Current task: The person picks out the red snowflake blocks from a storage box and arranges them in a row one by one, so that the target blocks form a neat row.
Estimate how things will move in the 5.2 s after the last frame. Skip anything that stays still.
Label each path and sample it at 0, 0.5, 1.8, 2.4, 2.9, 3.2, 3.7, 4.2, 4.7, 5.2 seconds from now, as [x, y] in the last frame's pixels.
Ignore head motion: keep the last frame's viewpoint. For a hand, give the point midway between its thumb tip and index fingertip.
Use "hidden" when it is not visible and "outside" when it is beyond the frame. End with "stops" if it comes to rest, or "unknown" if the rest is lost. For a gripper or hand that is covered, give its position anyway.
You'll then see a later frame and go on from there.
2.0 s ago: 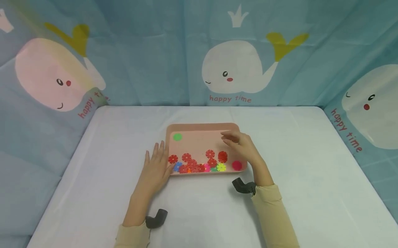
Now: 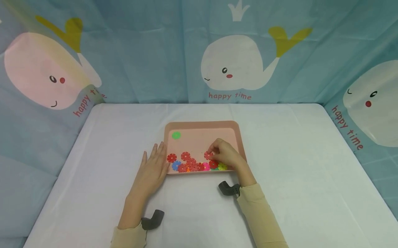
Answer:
red snowflake block: [208, 155] [209, 155] [216, 144] [228, 138] [242, 136] [252, 135] [252, 138] [250, 139] stops
right hand: [205, 157] [206, 157] [213, 143] [227, 136] [241, 133] [251, 133] [252, 136] [250, 137] [250, 138] [253, 139]

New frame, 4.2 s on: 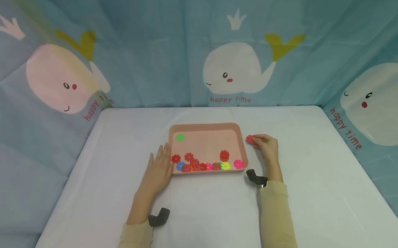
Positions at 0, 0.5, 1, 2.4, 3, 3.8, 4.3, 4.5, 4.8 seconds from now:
red snowflake block: [225, 154] [225, 154] [225, 154] [225, 154] [222, 154] [219, 156] [219, 154] [219, 151] [223, 145]
right hand: [251, 138] [250, 139] [253, 140] [221, 148] [220, 154] [215, 157] [215, 154] [216, 150] [221, 144]

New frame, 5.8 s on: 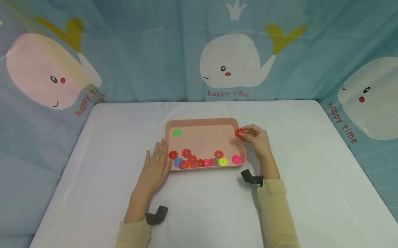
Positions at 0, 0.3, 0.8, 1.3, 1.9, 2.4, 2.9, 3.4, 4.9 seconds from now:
red snowflake block: [239, 133] [247, 132] [254, 133] [256, 134] stops
right hand: [237, 131] [244, 130] [252, 132] [255, 132] [258, 134] [258, 135] [261, 135] [245, 132] [208, 160]

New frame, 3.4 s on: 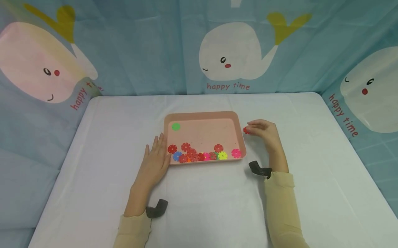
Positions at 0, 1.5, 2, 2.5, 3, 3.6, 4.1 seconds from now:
red snowflake block: [214, 156] [214, 154] [214, 155] [214, 148] [213, 147] [214, 144] [217, 138]
right hand: [246, 126] [208, 154] [210, 157] [210, 149] [210, 147] [211, 144] [214, 138]

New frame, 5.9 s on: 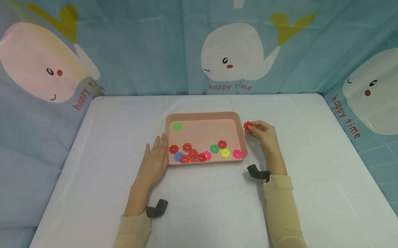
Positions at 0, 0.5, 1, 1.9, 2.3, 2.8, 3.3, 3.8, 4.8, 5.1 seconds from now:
red snowflake block: [248, 126] [258, 127] [267, 128] stops
right hand: [246, 126] [256, 127] [267, 129] [267, 130] [268, 130] [268, 130] [270, 130] [269, 130] [255, 125] [240, 127]

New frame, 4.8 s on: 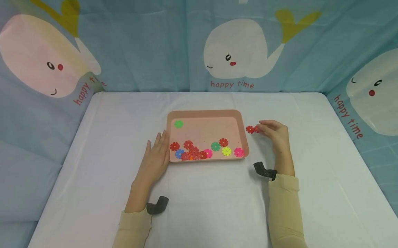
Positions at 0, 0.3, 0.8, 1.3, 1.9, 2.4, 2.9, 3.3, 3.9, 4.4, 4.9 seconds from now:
red snowflake block: [223, 143] [223, 143] [223, 143] [224, 143] [222, 143] [222, 144] [221, 144] [222, 141] [228, 133] [237, 130] [241, 130]
right hand: [257, 123] [242, 126] [223, 136] [217, 141] [217, 144] [218, 145] [217, 145] [218, 140] [225, 132] [234, 129] [238, 128]

